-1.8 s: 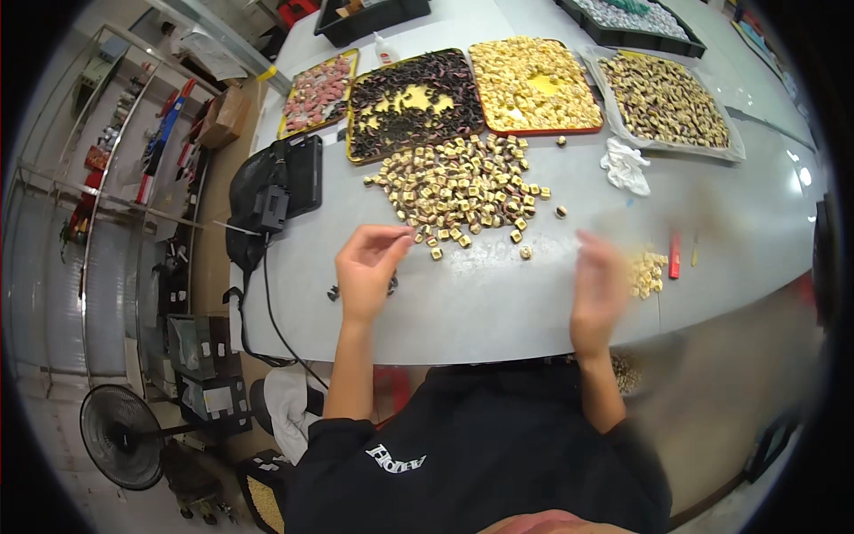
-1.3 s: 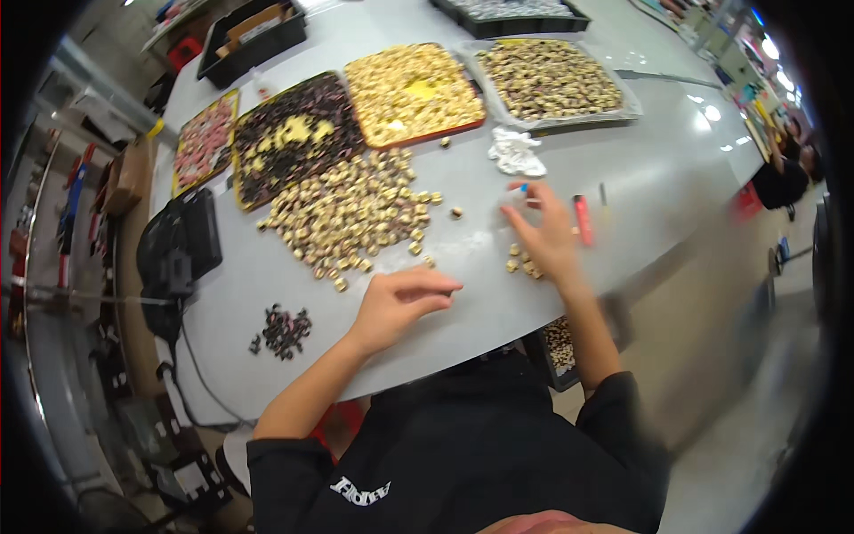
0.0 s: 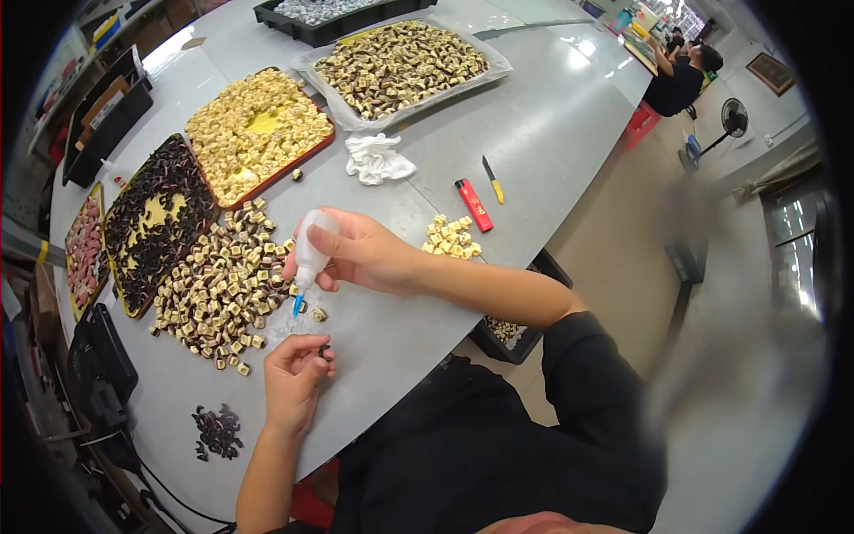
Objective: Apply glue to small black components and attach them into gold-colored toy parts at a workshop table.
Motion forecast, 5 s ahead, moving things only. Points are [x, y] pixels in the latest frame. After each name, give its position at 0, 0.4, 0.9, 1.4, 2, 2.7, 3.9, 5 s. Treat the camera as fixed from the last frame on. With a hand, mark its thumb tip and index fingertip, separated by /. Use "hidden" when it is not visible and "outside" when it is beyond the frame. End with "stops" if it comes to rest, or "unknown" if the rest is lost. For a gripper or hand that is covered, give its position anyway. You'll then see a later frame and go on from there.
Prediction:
clear glue bottle with blue tip: [314, 248] [317, 248] [316, 248] [318, 253] [329, 278] [332, 278] [344, 228] [361, 222]
small black curved component: [324, 350] [323, 354] [320, 355] [332, 357] [354, 355] [355, 357] [349, 344] [349, 313]
left hand: [325, 359]/[324, 336] [328, 363]/[324, 340] [326, 365]/[325, 346] [335, 367]/[330, 350] [347, 372]/[340, 346] [350, 374]/[338, 347] [338, 360]/[337, 340] [340, 339]/[340, 327]
right hand: [316, 226]/[296, 240] [315, 227]/[295, 238] [315, 226]/[295, 245] [320, 227]/[306, 247] [319, 270]/[318, 272] [319, 276]/[319, 273] [338, 224]/[325, 220] [423, 251]/[429, 225]

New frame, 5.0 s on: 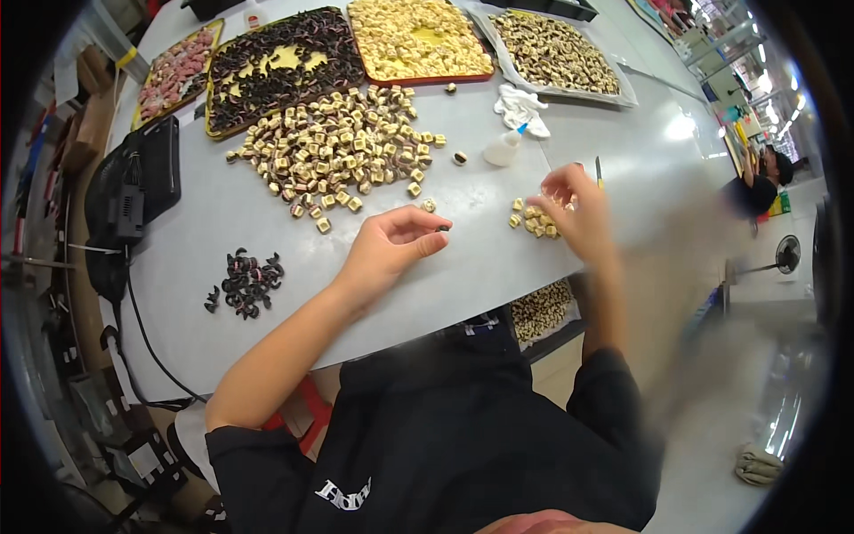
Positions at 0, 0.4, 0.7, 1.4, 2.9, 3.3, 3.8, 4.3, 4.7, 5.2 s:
clear glue bottle with blue tip: [503, 148] [503, 148] [503, 148] [503, 148] [503, 148] [503, 148] [503, 148] [473, 158] [467, 172] [467, 178]
small black curved component: [443, 228] [444, 234] [445, 242] [436, 220] hidden [385, 219] stops
small gold toy part: hidden [497, 223] [452, 250] [437, 224] hidden [385, 219] stops
small black curved component: hidden hidden hidden hidden [217, 306] [211, 298] [374, 216] [405, 234] [419, 251] [420, 254]
left hand: [445, 238]/[445, 229] [445, 244]/[447, 233] [439, 244]/[452, 235] [438, 230]/[449, 212] [205, 304]/[194, 297] [210, 295]/[204, 286] [369, 226]/[367, 197] [418, 250]/[397, 192] [431, 269]/[410, 211] [433, 281]/[406, 215]
right hand: [534, 204]/[548, 186] [500, 237]/[507, 221] [458, 258]/[466, 249] [448, 240]/[444, 233] [493, 216]/[488, 207] [495, 215]/[492, 204] [507, 156]/[517, 132] [482, 153]/[452, 138] [488, 152]/[452, 166] [477, 171]/[461, 174]

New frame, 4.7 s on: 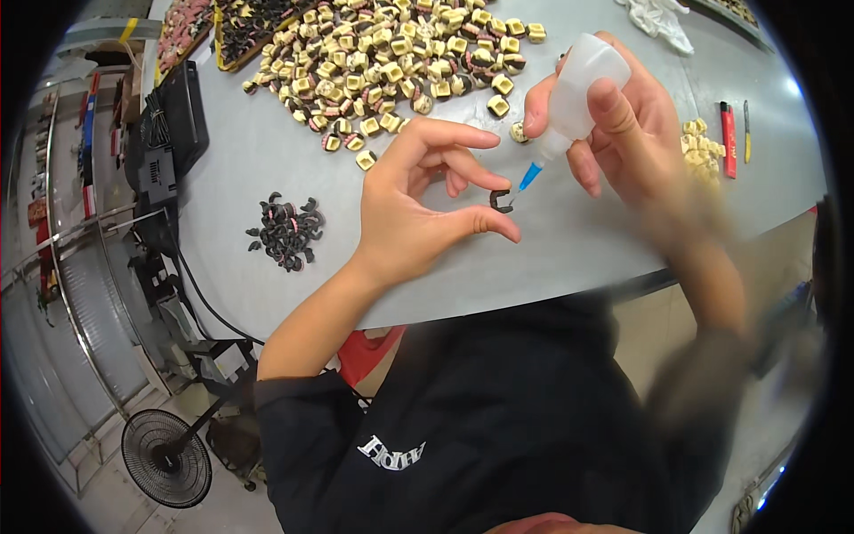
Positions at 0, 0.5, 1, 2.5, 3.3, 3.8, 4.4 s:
clear glue bottle with blue tip: [579, 93] [579, 103] [583, 99] [641, 85] stops
small black curved component: [499, 200] [500, 205] [498, 204] [486, 191] [505, 234] [504, 215] [530, 176]
small gold toy part: hidden hidden hidden [644, 204] [522, 237] [516, 220] [540, 185]
left hand: [515, 228]/[486, 139] [515, 245]/[479, 147] [514, 244]/[471, 147] [501, 219]/[465, 160] [512, 256]/[502, 216] [512, 248]/[510, 199] [494, 212]/[477, 164]
right hand: [620, 66]/[553, 74] [599, 96]/[569, 89] [608, 86]/[579, 85] [642, 211]/[645, 181] [535, 249]/[534, 218] [531, 232]/[535, 167] [562, 198]/[510, 150]

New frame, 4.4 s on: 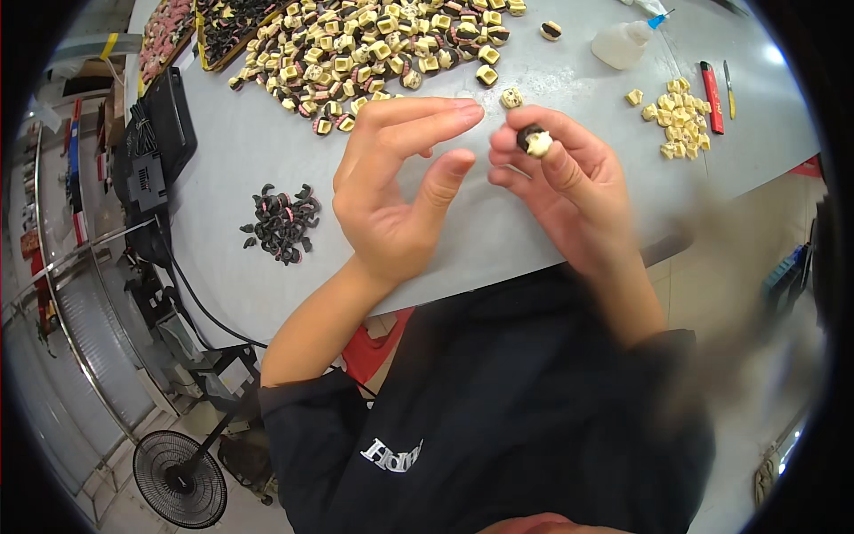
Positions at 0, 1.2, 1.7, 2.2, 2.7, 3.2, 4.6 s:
clear glue bottle with blue tip: [622, 44] [622, 44] [622, 44] [622, 44] [622, 44] [627, 43] [538, 49]
small black curved component: [527, 135] [455, 89] stops
small gold toy part: [538, 143] [455, 88] stops
small black curved component: hidden [247, 230] [254, 215] [313, 206] [406, 195] [530, 189] [476, 151]
left hand: [495, 170]/[474, 121] [224, 236]/[210, 212] [256, 223]/[248, 207] [244, 217]/[231, 217] [377, 210]/[369, 192] [538, 207]/[538, 171] [469, 180]/[475, 142]
right hand: [562, 149]/[504, 112] [667, 118]/[681, 94] [669, 120]/[673, 100] [641, 126]/[653, 111] [644, 114]/[680, 97] [612, 60]/[634, 28] [538, 36]/[477, 17]

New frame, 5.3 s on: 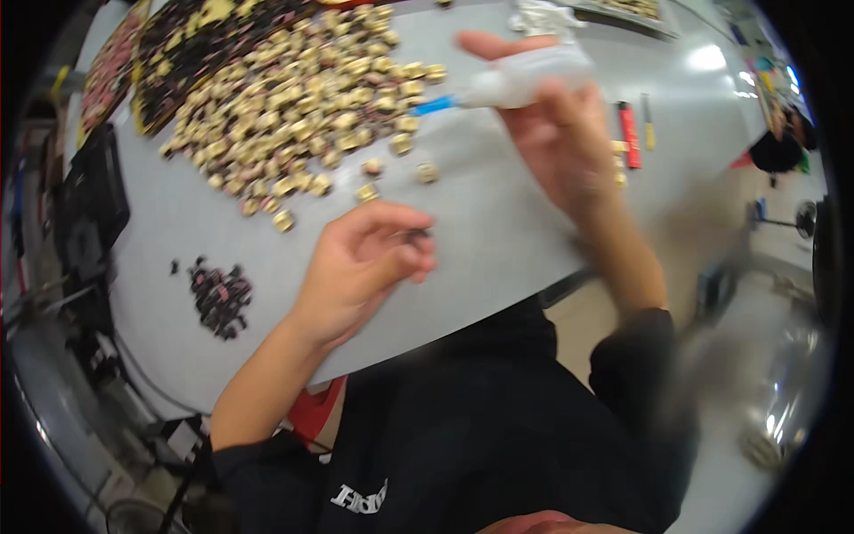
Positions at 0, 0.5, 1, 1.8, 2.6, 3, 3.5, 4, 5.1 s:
clear glue bottle with blue tip: [527, 77] [518, 133] [514, 147] [517, 148] [555, 130] [582, 83] [517, 111] stops
small black curved component: [416, 236] [426, 251] [434, 269] [431, 262] [432, 254] [416, 241] [428, 241] [422, 235] [417, 254]
small gold toy part: [543, 153] [543, 153] [543, 153] [543, 153] [543, 153] [543, 153] [543, 153] [524, 212] [448, 235]
left hand: [408, 257]/[420, 217] [427, 264]/[426, 230] [438, 287]/[434, 254] [441, 295]/[431, 241] [444, 295]/[435, 235] [422, 268]/[423, 228] [433, 264]/[431, 229] [428, 257]/[427, 223] [430, 269]/[423, 239]
right hand: [549, 81]/[505, 38] [581, 102]/[507, 91] [517, 109]/[489, 113] [560, 126]/[508, 105] [593, 110]/[543, 79] [617, 84]/[603, 43] [557, 154]/[566, 126] [523, 228]/[540, 207] [457, 249]/[452, 223]

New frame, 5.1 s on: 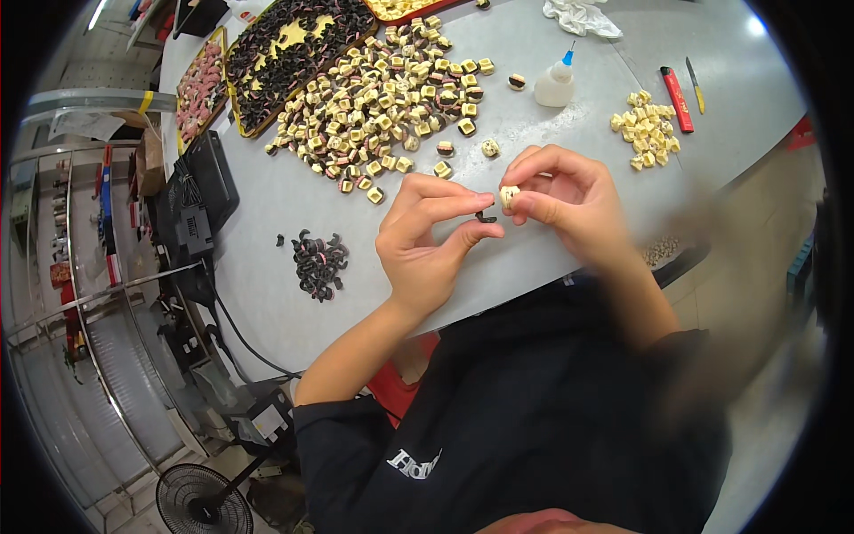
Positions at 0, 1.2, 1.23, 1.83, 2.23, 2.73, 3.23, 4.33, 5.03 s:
small gold toy part: [510, 198] [504, 202] [501, 203] [482, 212] [493, 214] [490, 211] [490, 210] hidden [489, 208]
left hand: [499, 230]/[486, 199] [494, 216]/[491, 190] [488, 216]/[484, 192] [482, 223]/[474, 201] [490, 228]/[482, 204] [490, 227]/[482, 202] [492, 227]/[482, 204] [497, 232]/[486, 205] [497, 233]/[482, 196]
right hand: [516, 207]/[511, 186] [514, 203]/[494, 183] [510, 205]/[491, 185] [495, 216]/[491, 196] [496, 215]/[492, 200] [497, 212]/[500, 198] [498, 207]/[497, 198] [499, 213]/[496, 177] [504, 207]/[501, 177]

